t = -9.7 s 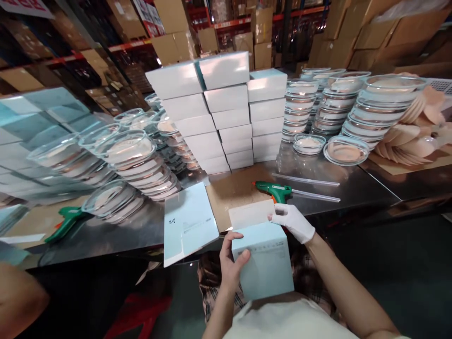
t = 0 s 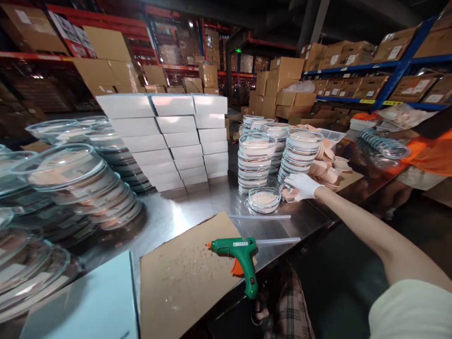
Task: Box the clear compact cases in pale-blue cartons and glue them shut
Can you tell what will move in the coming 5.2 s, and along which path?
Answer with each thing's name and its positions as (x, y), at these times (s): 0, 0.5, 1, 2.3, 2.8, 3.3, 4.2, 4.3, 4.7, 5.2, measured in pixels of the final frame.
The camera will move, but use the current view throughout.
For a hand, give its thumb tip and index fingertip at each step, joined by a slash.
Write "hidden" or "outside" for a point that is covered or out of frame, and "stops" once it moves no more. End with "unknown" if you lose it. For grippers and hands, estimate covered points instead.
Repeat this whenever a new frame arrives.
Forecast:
green hot glue gun: (239, 251) (239, 251) (239, 251) (239, 251) (239, 251) (239, 251) (248, 232) (250, 233) (232, 316) hidden
clear compact case: (290, 191) (274, 192) (253, 192) stops
pale-blue carton: (85, 306) (85, 306) (81, 338) outside outside (217, 336) outside (207, 337) (218, 330) (211, 332)

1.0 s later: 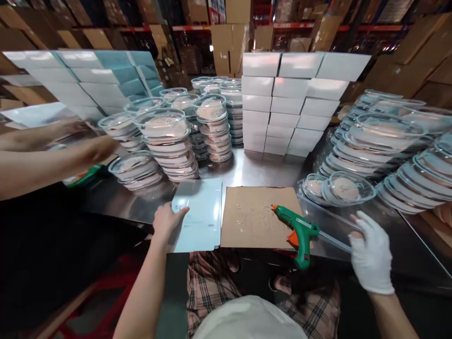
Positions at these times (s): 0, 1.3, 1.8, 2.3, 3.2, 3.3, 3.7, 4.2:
green hot glue gun: (299, 228) (299, 228) (299, 228) (299, 228) (330, 225) (334, 228) (295, 276) hidden
pale-blue carton: (197, 216) (252, 298) (254, 275) (273, 278) (260, 273) (262, 271) (273, 275) (267, 271)
left hand: (188, 207)/(175, 208) (246, 325)/(259, 268) (234, 296)/(233, 260) (241, 282)/(247, 272) (253, 264)/(247, 252) (255, 263)/(249, 251) (273, 267)/(268, 255) (260, 263)/(254, 251)
right hand: (354, 232)/(356, 208) (295, 307)/(280, 320) (317, 322)/(304, 269) (296, 293)/(291, 271) (316, 248)/(317, 244) (316, 252)/(316, 245) (286, 288)/(293, 293) unknown

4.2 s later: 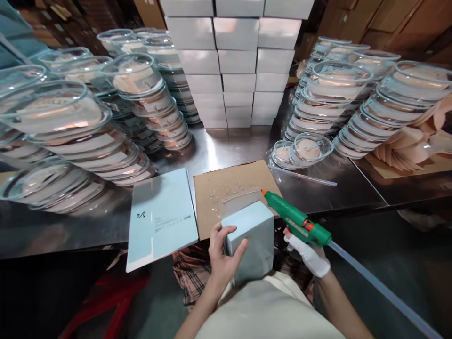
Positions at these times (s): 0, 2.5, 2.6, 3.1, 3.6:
clear compact case: (311, 149) (330, 197) (284, 207) (263, 226) (252, 237)
pale-blue carton: (249, 243) (234, 212) (224, 208) (255, 196) (246, 239)
left hand: (242, 238)/(234, 230) (193, 223)/(204, 212) (194, 224)/(202, 212) (211, 237)/(224, 218) (221, 273)/(221, 249)

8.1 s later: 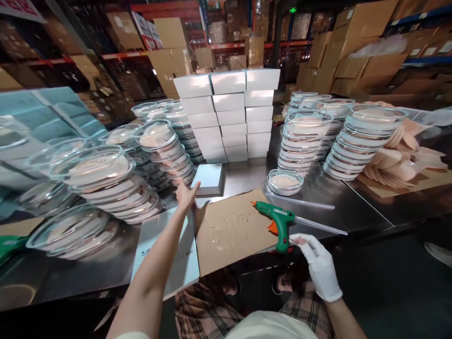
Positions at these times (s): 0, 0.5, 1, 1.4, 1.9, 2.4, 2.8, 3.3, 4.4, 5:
green hot glue gun: (278, 218) (278, 218) (278, 218) (278, 218) (278, 218) (278, 218) (278, 218) (281, 209) (295, 229) (273, 217)
pale-blue carton: (173, 252) (148, 261) (176, 247) (236, 303) (250, 268) (249, 265) (254, 286) (241, 287) (243, 278) (258, 288)
left hand: (196, 189)/(187, 182) (128, 268)/(112, 274) (164, 268)/(142, 265) (223, 306)/(224, 274) unknown
right hand: (298, 240)/(292, 241) (252, 245)/(246, 245) (252, 248)/(248, 228) (254, 283)/(252, 291) (276, 282)/(279, 238) (270, 263)/(262, 250) (283, 240)/(284, 233) (285, 227)/(286, 229) (285, 239)/(277, 240) (261, 245)/(256, 237)

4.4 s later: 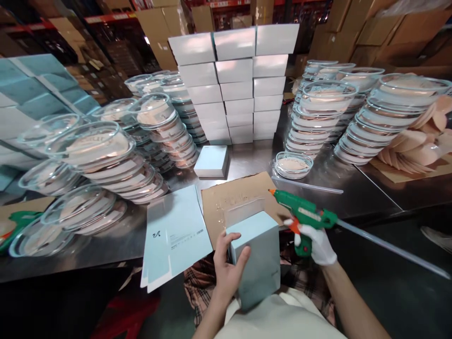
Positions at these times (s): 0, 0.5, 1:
green hot glue gun: (305, 212) (284, 199) (284, 199)
pale-blue carton: (255, 257) (268, 266) (264, 273)
left hand: (244, 245)/(238, 238) (251, 254)/(244, 244) (240, 246)/(236, 245)
right hand: (293, 221)/(285, 221) (271, 226)/(265, 218) (279, 248)/(268, 229)

